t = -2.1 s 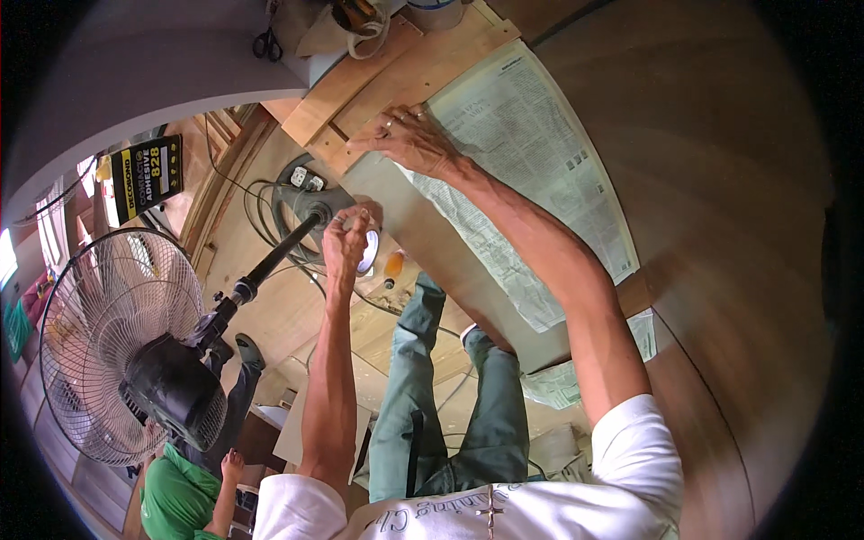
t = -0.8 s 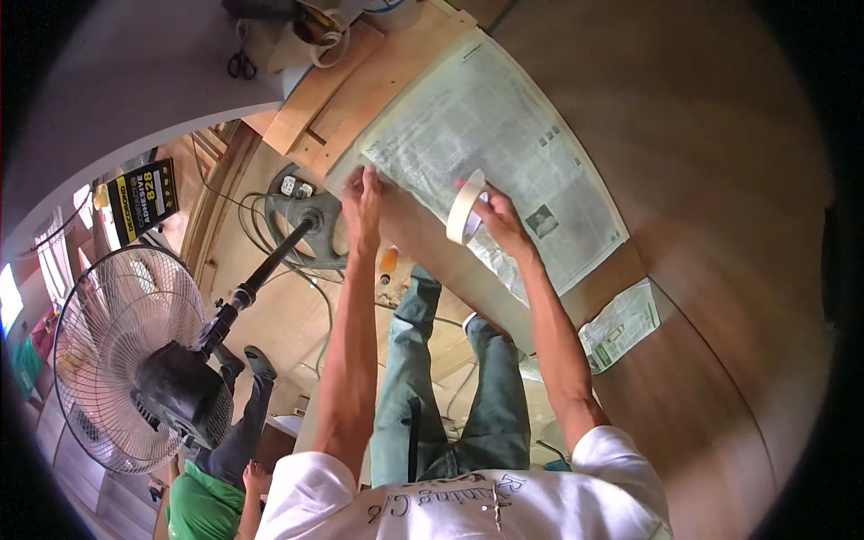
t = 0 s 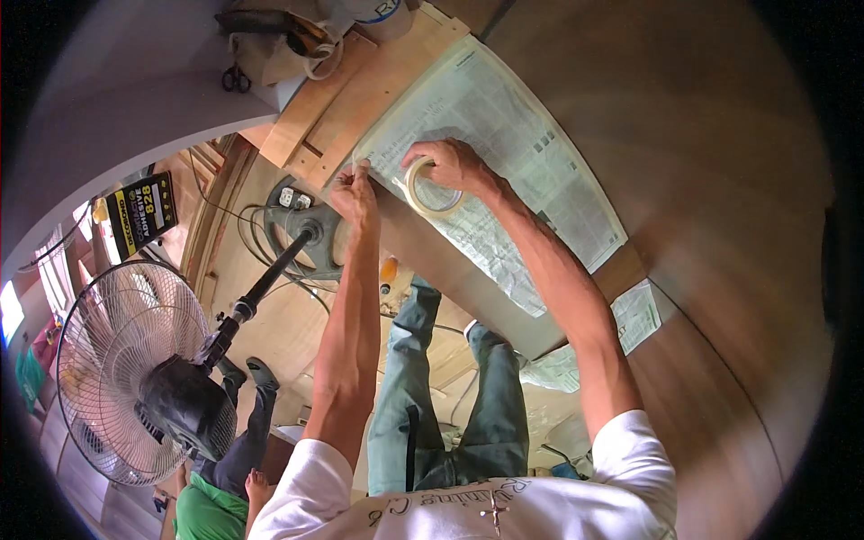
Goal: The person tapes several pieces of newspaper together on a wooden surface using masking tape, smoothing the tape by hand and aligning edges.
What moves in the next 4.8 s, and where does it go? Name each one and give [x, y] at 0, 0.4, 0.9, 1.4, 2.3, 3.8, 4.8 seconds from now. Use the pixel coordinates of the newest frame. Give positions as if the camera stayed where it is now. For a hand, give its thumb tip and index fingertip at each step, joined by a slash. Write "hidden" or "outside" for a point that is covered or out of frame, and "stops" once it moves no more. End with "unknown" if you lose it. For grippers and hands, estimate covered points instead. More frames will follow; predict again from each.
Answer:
roll of masking tape: [435, 188] [439, 185] [440, 181] [440, 181] [426, 187] [567, 322] [559, 363]
newspaper sheet with green advert: [624, 327] [624, 327] [624, 327] [624, 327] [626, 359] [649, 393] [496, 220]
left hand: [365, 159]/[364, 168] [365, 162]/[361, 174] [344, 218]/[345, 223] [405, 211]/[396, 209] [395, 181]/[394, 188] [547, 311]/[540, 297] [405, 240]/[375, 215]
right hand: [423, 171]/[412, 163] [417, 165]/[406, 142] [356, 201]/[350, 166] [466, 217]/[466, 190] [578, 321]/[602, 318] [660, 429]/[669, 420] [565, 193]/[564, 168]

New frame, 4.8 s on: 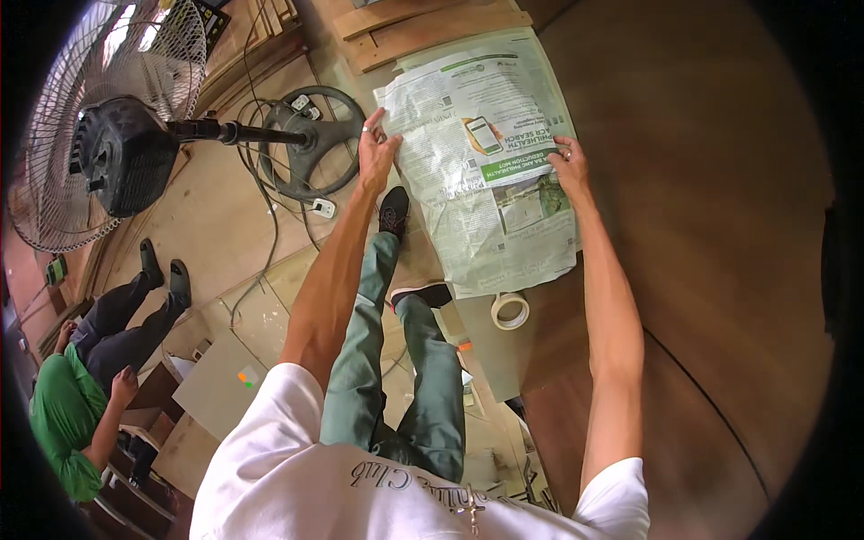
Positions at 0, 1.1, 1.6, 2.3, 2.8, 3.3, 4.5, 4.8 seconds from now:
roll of masking tape: [509, 310] [509, 310] [509, 310] [509, 310] [513, 325] [440, 214] [408, 123] [407, 230]
left hand: [399, 138]/[383, 111] [378, 116]/[360, 107] [379, 114]/[361, 103] [374, 130]/[359, 122] [472, 321]/[468, 307] [446, 224]/[443, 221] [399, 151]/[398, 139] [399, 253]/[400, 247]
right hand: [549, 155]/[554, 137] [537, 143]/[547, 133] [454, 207]/[455, 174] [517, 272]/[535, 252] [519, 324]/[532, 315] [510, 291]/[512, 291] [468, 252]/[482, 247] [454, 272]/[469, 263]

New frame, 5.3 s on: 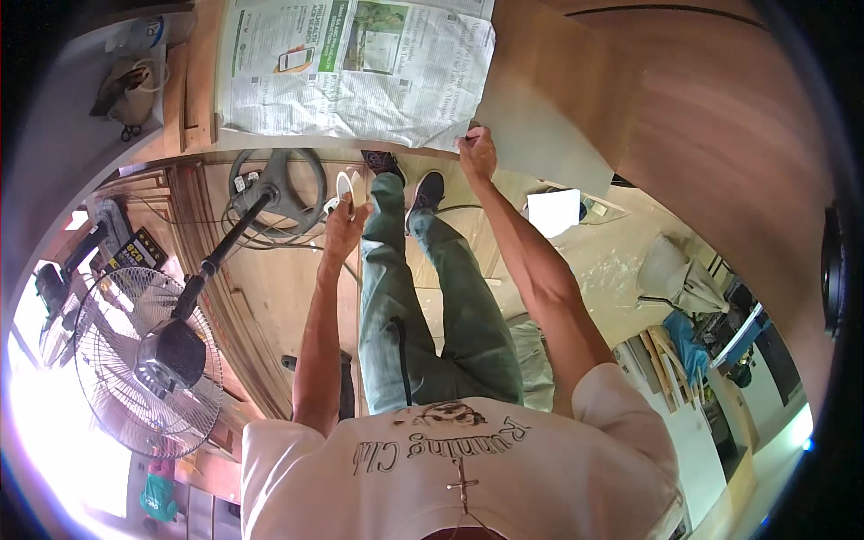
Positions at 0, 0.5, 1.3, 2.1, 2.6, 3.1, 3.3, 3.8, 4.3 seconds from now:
roll of masking tape: [348, 192] [382, 167] [333, 170] [291, 163] [265, 152] [253, 152] stops
newspaper sheet with green advert: [354, 65] [370, 54] [352, 68] [334, 61] [372, 65] [377, 73] [380, 73] [384, 73] [373, 67]
left hand: [368, 205]/[356, 203] [378, 197]/[376, 186] [351, 187]/[340, 180] [265, 165]/[283, 150] [242, 147]/[260, 136] [252, 141]/[255, 148] [253, 139]/[254, 148] [250, 139]/[251, 141] [242, 142]/[247, 141]
right hand: [458, 137]/[472, 133] [455, 132]/[468, 122] [466, 25]/outside [455, 149]/[445, 146] [479, 133]/[474, 128] [483, 133]/[501, 124] [493, 136]/[508, 128] [497, 138]/[508, 131] [453, 143]/[460, 112]

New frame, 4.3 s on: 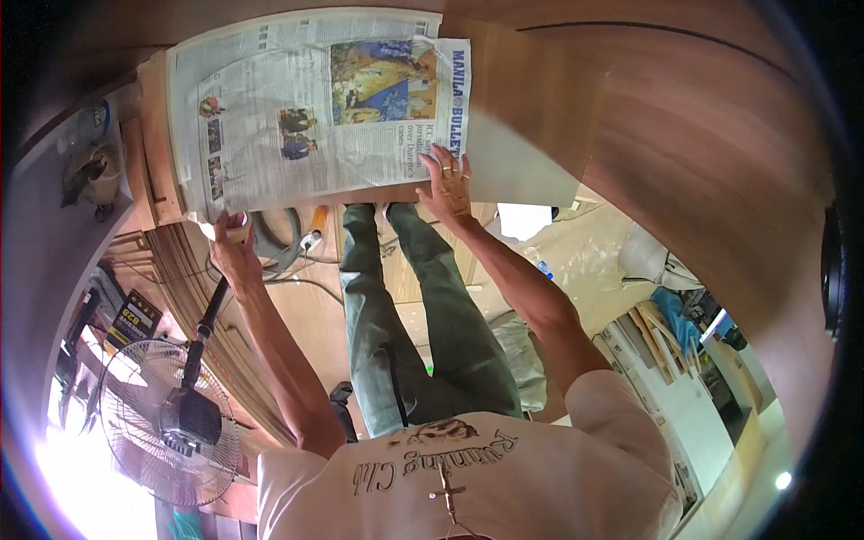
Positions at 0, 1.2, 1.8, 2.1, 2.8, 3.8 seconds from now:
roll of masking tape: [225, 228] [295, 70] [325, 85] [333, 90] [413, 104] [433, 148]
newspaper sheet with green advert: [332, 119] [473, 134] [478, 117] [499, 116] [500, 116] [510, 143]
left hand: [218, 219]/[222, 214] [306, 84]/[303, 76] [354, 97]/[333, 83] [359, 99]/[339, 83] [435, 127]/[426, 105] [444, 177]/[437, 158]
right hand: [421, 185]/[424, 155] [588, 93]/[588, 92] [582, 93]/[581, 87] [601, 91]/[605, 82] [522, 114]/[528, 91] [485, 161]/[505, 135]

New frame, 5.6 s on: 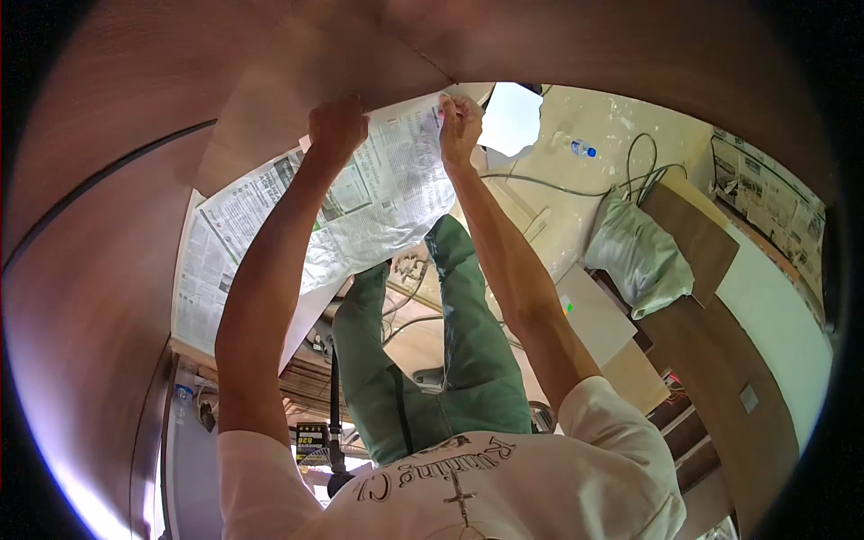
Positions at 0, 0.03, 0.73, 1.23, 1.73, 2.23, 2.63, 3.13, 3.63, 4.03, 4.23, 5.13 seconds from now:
roll of masking tape: [306, 140] [305, 143] [328, 127] [326, 129] [335, 129] [285, 174] [247, 183] [211, 194] [206, 200] hidden hidden hidden
newspaper sheet with green advert: [344, 196] [343, 198] [351, 196] [351, 196] [360, 196] [325, 209] [327, 209] [326, 209] [324, 210] [327, 210] [322, 212] [340, 209]
left hand: [368, 120]/[353, 110] [368, 118]/[353, 109] [375, 113]/[374, 105] [374, 104]/[375, 99] [381, 103]/[380, 99] [321, 142]/[314, 129] [239, 176]/[227, 172] [243, 174]/[246, 158] [240, 177]/[237, 165] [234, 186]/[227, 177] [211, 207]/[201, 200] [202, 210]/[197, 195]
right hand: [445, 97]/[445, 103] [444, 96]/[443, 103] [450, 97]/[448, 100] [453, 100]/[459, 103] [426, 123]/[442, 94] [371, 148]/[383, 109] [374, 148]/[385, 107] unknown

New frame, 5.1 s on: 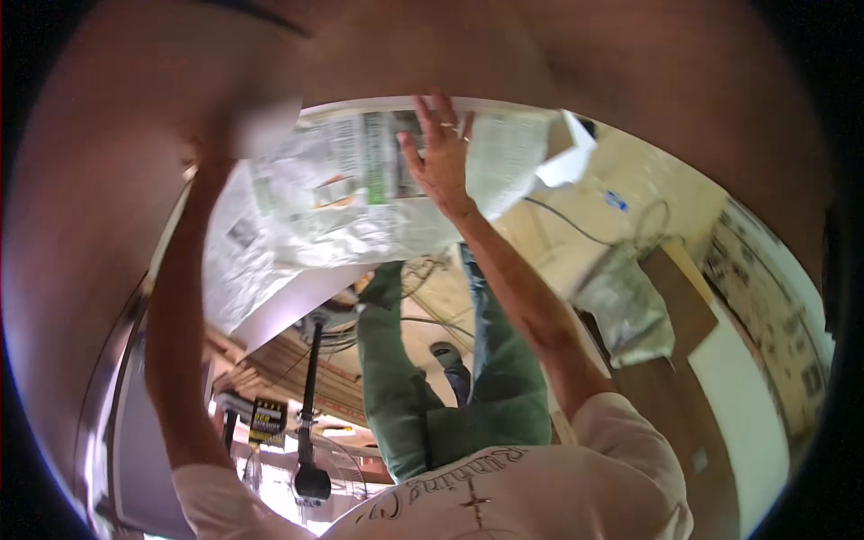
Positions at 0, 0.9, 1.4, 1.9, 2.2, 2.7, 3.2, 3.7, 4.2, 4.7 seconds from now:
newspaper sheet with green advert: [394, 182] [397, 172] [404, 172] [399, 176] [410, 184] [437, 181] [434, 181] [432, 179] stops
left hand: [234, 131]/[235, 112] [234, 143]/[224, 134] [239, 142]/[228, 131] [243, 142]/[229, 131] [241, 145]/[228, 135] [297, 113]/[282, 110] [295, 121]/[281, 119] [280, 121]/[268, 126] [279, 116]/[264, 107] [291, 124]/[278, 113]
right hand: [411, 134]/[434, 98] [565, 114]/[567, 112] [553, 118]/[567, 114] [567, 130]/[584, 127] [600, 156]/[618, 159] [602, 141]/[619, 149] [588, 128]/[603, 134] [406, 192]/[401, 159] [327, 190]/[308, 157] [328, 186]/[310, 155]

